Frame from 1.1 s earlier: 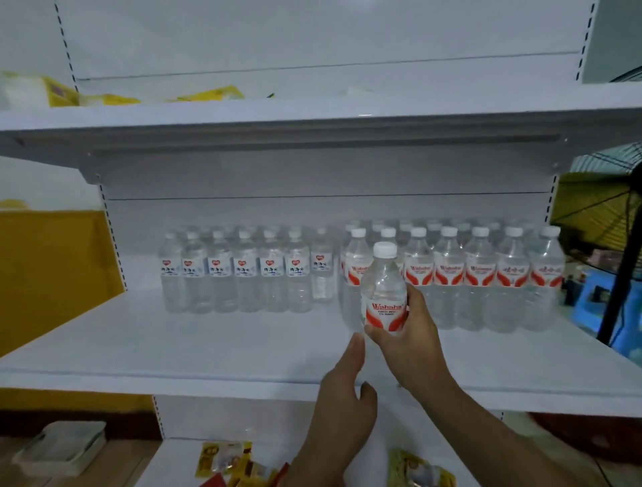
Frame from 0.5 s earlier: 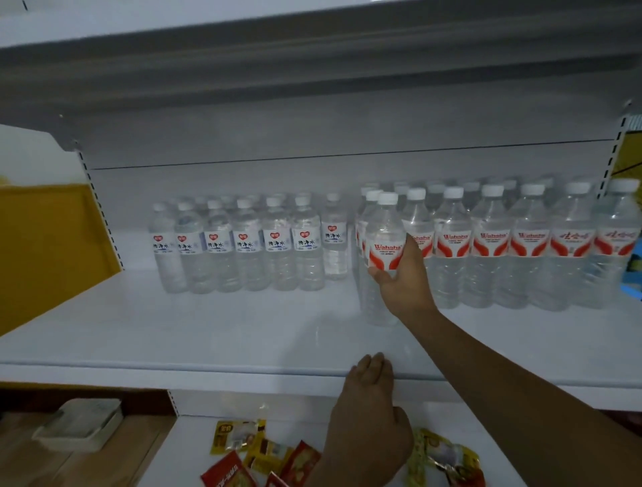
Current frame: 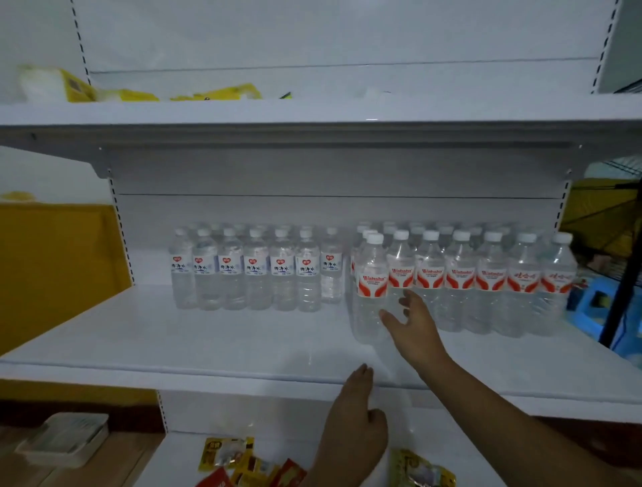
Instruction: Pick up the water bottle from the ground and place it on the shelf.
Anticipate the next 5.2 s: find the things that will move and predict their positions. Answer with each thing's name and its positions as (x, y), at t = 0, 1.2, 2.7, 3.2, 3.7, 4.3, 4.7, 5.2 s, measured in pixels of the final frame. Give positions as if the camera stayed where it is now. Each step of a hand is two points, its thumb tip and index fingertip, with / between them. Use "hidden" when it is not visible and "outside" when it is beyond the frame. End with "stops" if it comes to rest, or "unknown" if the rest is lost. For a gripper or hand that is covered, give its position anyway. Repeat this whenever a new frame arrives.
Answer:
clear water bottle with white and blue heart-logo label: hidden outside outside outside hidden (240, 441) (316, 307) (326, 278)
left hand: (374, 404)/(368, 359) outside outside outside unknown
right hand: (379, 309)/(399, 287) outside outside outside unknown

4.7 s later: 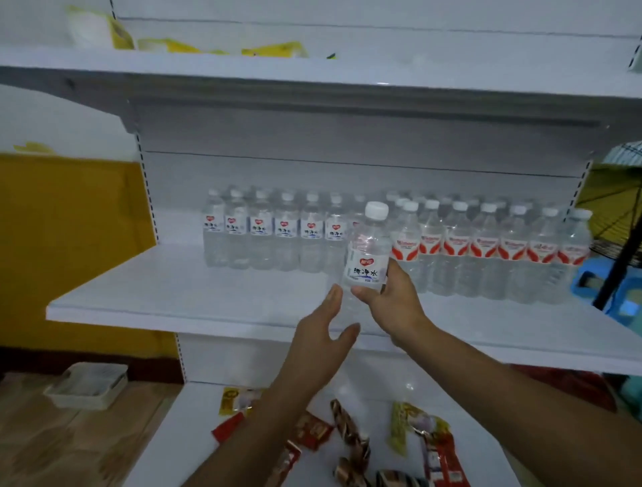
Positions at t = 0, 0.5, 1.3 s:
clear water bottle with white and blue heart-logo label: (366, 264) (358, 243) (359, 235)
left hand: (360, 322)/(337, 281) (318, 307)/(309, 284) (319, 308)/(313, 282)
right hand: (351, 287)/(364, 257) (350, 258)/(363, 240) (353, 249)/(368, 233)

